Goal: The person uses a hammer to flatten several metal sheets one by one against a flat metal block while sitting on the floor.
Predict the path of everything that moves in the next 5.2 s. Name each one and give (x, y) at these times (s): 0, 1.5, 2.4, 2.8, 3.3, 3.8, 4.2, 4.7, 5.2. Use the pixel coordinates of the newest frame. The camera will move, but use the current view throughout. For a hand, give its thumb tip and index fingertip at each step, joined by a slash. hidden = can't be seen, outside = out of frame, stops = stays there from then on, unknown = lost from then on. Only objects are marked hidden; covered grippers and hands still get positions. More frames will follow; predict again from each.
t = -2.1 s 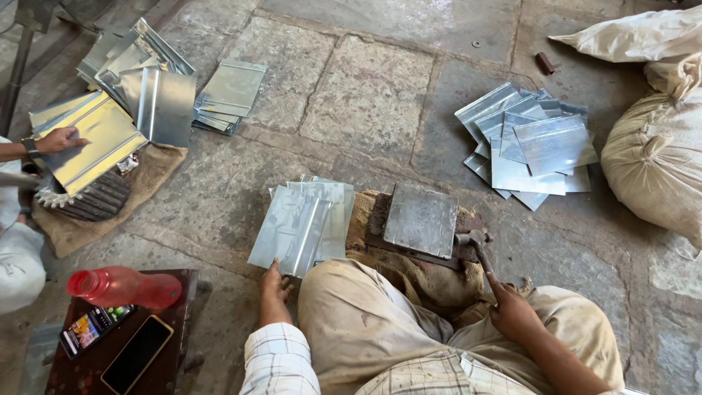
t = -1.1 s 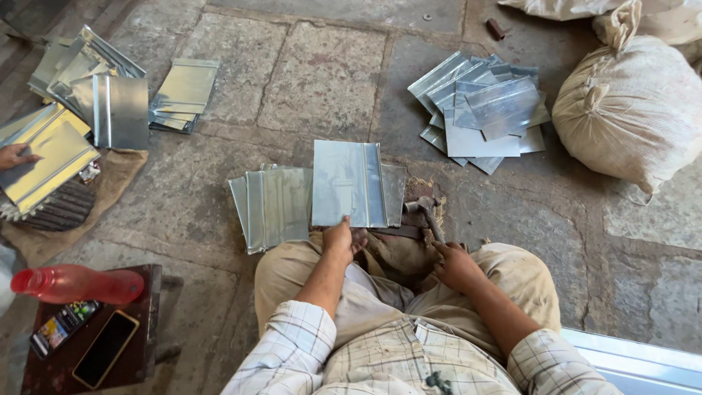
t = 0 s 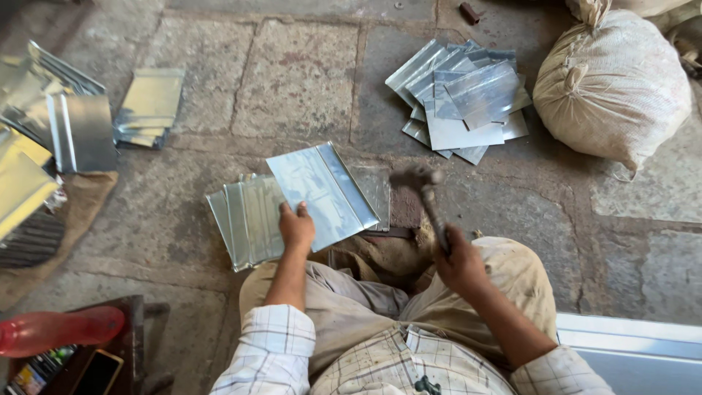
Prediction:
ridged metal sheet: (322, 195) (319, 194) (328, 195) (333, 192) (333, 196) (336, 201) (337, 200) (340, 205) (339, 209)
hammer: (430, 205) (433, 179) (652, 192) (421, 209) (602, 283) (677, 176) (414, 207) (653, 290) (623, 133)
left hand: (304, 195)/(293, 197) (301, 201)/(285, 196) (319, 203)/(286, 192) (322, 201)/(291, 188) (321, 203)/(290, 190) (322, 206)/(294, 190) (323, 203)/(296, 186) (324, 206)/(297, 187) (323, 211)/(299, 194)
right hand: (437, 245)/(443, 231) (447, 220)/(450, 218) (523, 193)/(524, 192) (428, 250)/(432, 245) (480, 216)/(480, 211) (551, 183)/(556, 177) (426, 242)/(430, 236) (516, 214)/(513, 209) (552, 174)/(553, 190)

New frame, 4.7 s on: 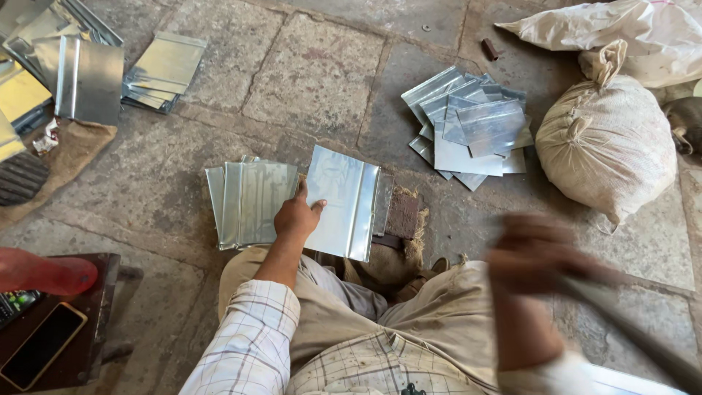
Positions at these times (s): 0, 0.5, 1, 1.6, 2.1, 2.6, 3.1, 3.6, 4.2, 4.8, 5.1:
ridged metal sheet: (340, 204) (339, 208) (340, 215) (336, 221) (335, 224) (336, 226) (338, 226) (342, 226) (340, 224) (340, 228) (340, 220)
hammer: (631, 329) (624, 181) (407, 212) (444, 224) (652, 212) (438, 171) (402, 207) (436, 181) (449, 162) (429, 194) (614, 154)
left hand: (325, 202)/(301, 179) (323, 207)/(302, 186) (322, 214)/(301, 193) (319, 220)/(298, 198) (316, 222)/(296, 200) (316, 223)/(298, 202) (318, 222)/(299, 201) (324, 222)/(307, 197) (321, 221)/(300, 198) (321, 222)/(300, 202) (321, 215)/(304, 195)
right hand: (514, 239)/(512, 235) (553, 208)/(552, 223) (416, 251)/(419, 248) (430, 230)/(433, 224) (528, 183)/(542, 183) (436, 210)/(440, 208) (421, 232)/(426, 226) (428, 222)/(437, 212) (445, 209)/(446, 206) (430, 224)/(428, 231) (548, 207)/(532, 195)

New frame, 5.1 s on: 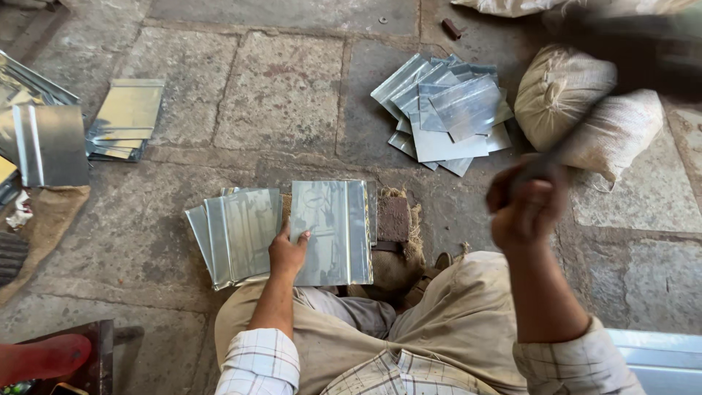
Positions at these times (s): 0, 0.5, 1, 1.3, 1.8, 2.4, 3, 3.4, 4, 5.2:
hammer: (587, 115) (396, 184) (443, 177) (434, 156) (401, 193) (444, 170) (494, 142) (405, 167) (399, 200) (488, 202)
right hand: (530, 183)/(512, 173) (415, 216)/(415, 227) (442, 203)/(430, 204) (431, 199)/(422, 207) (396, 190)/(396, 205) (448, 197)/(439, 209) (479, 192)/(458, 185) (419, 194)/(416, 200) (408, 218)/(410, 224) (460, 220)/(442, 218)

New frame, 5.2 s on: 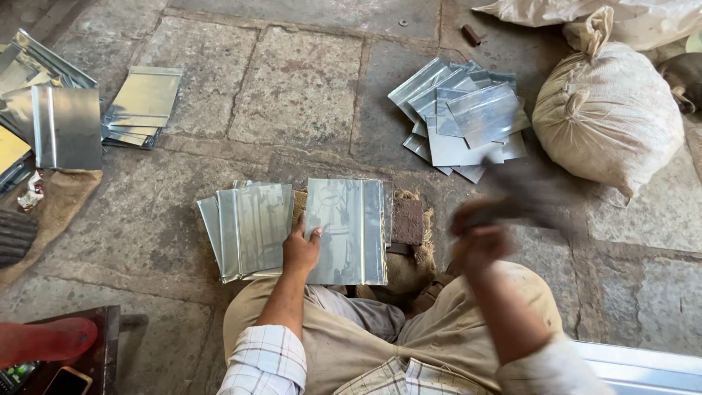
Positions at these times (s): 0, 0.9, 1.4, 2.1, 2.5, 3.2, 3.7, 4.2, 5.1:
hammer: (510, 206) (402, 221) (597, 218) (548, 209) (454, 160) (451, 163) (405, 224) (459, 222) (403, 233)
right hand: (481, 222)/(462, 220) (408, 238)/(412, 235) (510, 230)/(499, 212) (515, 238)/(493, 229) (462, 197)/(455, 202) (465, 205)/(460, 211) (413, 244)/(415, 242) (445, 246)/(439, 237) (412, 259)/(412, 257)

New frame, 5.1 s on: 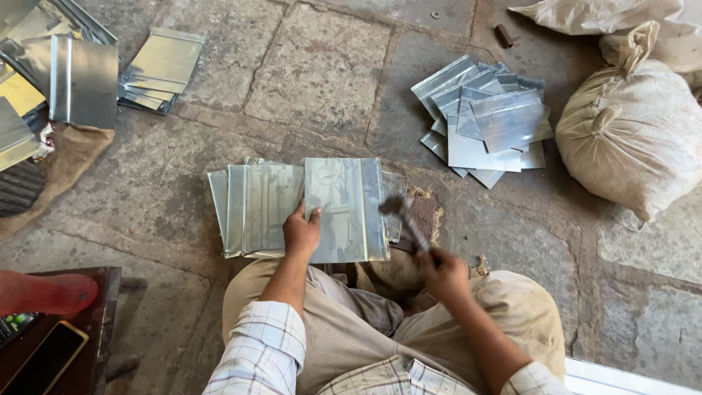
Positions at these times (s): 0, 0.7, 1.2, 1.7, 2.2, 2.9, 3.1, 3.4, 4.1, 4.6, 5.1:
ridged metal sheet: (346, 210) (341, 208) (342, 207) (341, 206) (340, 205) (339, 205) (333, 203) (334, 204) (329, 201) stops
hammer: (412, 228) (425, 218) (493, 240) (489, 155) (432, 193) (417, 208) (502, 169) (425, 237) (415, 239) (577, 231) (441, 183)
left hand: (320, 208)/(306, 196) (316, 205)/(302, 195) (319, 207)/(302, 194) (317, 206)/(303, 193) (314, 205)/(298, 195) (313, 205)/(299, 193) (310, 203)/(294, 194) (310, 204)/(293, 196) (306, 202)/(288, 195) stops
right hand: (419, 255)/(419, 253) (428, 244)/(432, 241) (485, 247)/(473, 243) (489, 214)/(486, 205) (441, 232)/(444, 223) (431, 243)/(435, 231) (491, 223)/(498, 204) (428, 259)/(428, 243) (423, 255)/(425, 250) (486, 250)/(494, 234) (456, 229)/(465, 209)

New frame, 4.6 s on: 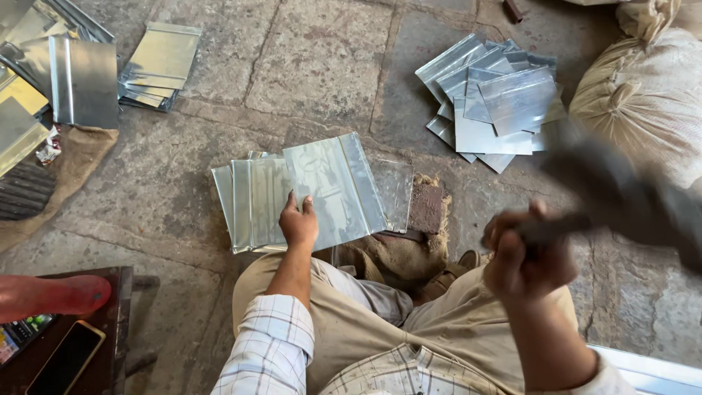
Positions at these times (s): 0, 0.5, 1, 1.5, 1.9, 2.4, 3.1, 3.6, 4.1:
ridged metal sheet: (333, 191) (332, 191) (333, 191) (331, 191) (330, 190) (336, 190) (348, 195) (342, 197) (334, 191)
hammer: (592, 217) (447, 170) (414, 214) (451, 238) (422, 236) (447, 221) (440, 204) (441, 211) (426, 218)
left hand: (309, 195)/(293, 188) (307, 192)/(290, 185) (308, 193)/(291, 187) (306, 193)/(290, 188) (305, 192)/(289, 188) (310, 191)/(294, 186) (320, 195)/(307, 186) (315, 193)/(303, 192) (309, 193)/(323, 205)
right hand: (496, 240)/(503, 223) (464, 217)/(473, 197) (428, 251)/(435, 234) (447, 256)/(448, 254) (433, 265)/(437, 247) (441, 247)/(444, 234) (450, 243)/(455, 229) (438, 240)/(446, 241) (413, 234)/(423, 233)

